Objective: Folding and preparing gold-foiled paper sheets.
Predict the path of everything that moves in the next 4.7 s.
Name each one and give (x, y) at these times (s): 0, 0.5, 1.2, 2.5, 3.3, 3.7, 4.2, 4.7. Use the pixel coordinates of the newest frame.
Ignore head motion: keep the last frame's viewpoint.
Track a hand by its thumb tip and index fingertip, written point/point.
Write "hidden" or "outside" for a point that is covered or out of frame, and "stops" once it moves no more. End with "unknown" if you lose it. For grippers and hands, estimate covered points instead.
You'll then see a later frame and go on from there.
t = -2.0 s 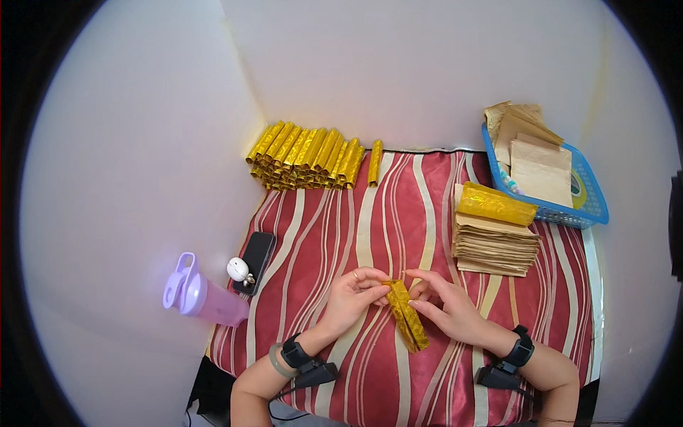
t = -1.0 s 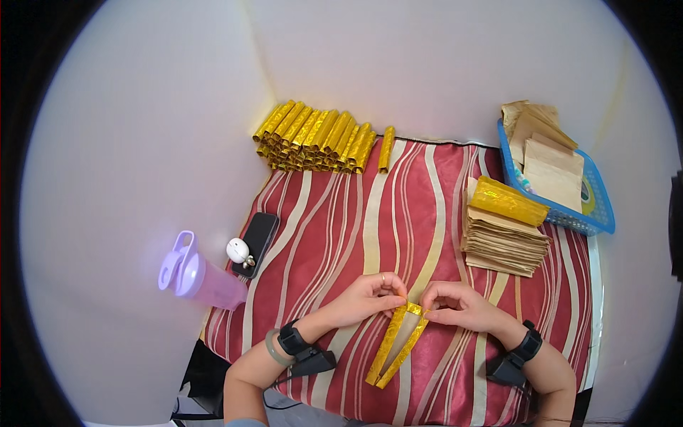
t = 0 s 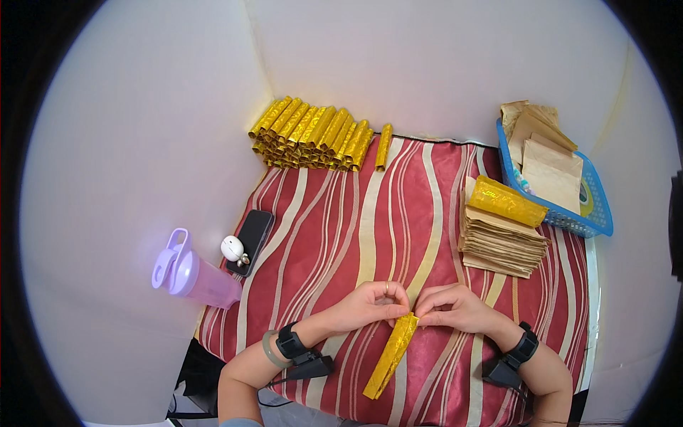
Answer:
gold foil paper tube: (391, 355) (397, 361) (424, 316) (385, 337) (403, 356) stops
left hand: (404, 311)/(408, 309) (405, 316)/(406, 316) (394, 287)/(395, 290) (397, 307)/(405, 298) (399, 318)/(396, 319) (398, 323)/(395, 322) stops
right hand: (419, 323)/(413, 320) (419, 319)/(410, 318) (425, 290)/(420, 284) (415, 313)/(414, 307) (415, 316)/(410, 317) stops

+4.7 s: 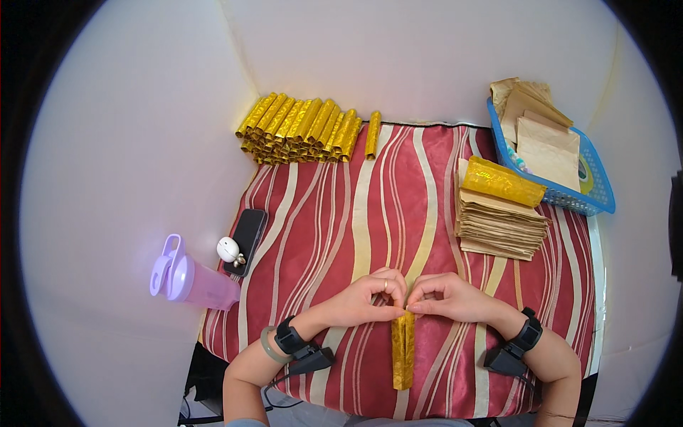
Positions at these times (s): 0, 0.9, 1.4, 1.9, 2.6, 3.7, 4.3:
gold foil paper tube: (403, 349) (391, 352) (390, 360) (390, 359) (398, 282) (406, 288) (407, 283)
left hand: (399, 318)/(396, 313) (395, 307)/(394, 310) (397, 316)/(396, 317) (402, 320)/(399, 318) (398, 294)/(406, 263) (406, 311)/(422, 265) (403, 303)/(416, 265)
right hand: (411, 310)/(407, 310) (415, 311)/(407, 308) (413, 318)/(410, 320) (414, 319)/(410, 320) (418, 281)/(413, 277) (414, 289)/(410, 291) (423, 269)/(417, 276)

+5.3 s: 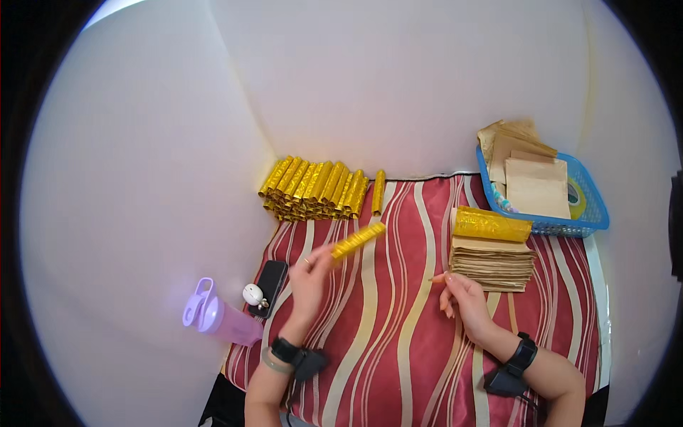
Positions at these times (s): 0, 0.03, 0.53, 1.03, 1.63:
gold foil paper tube: (356, 240) (343, 229) (296, 179) (302, 180) (311, 177)
left hand: (328, 259)/(332, 247) (314, 246)/(318, 235) (296, 197)/(289, 185) (296, 204)/(295, 198) (299, 206)/(297, 195)
right hand: (446, 274)/(429, 284) (445, 275)/(428, 285) (428, 289)/(413, 298) (424, 294)/(411, 302) (419, 302)/(408, 310)

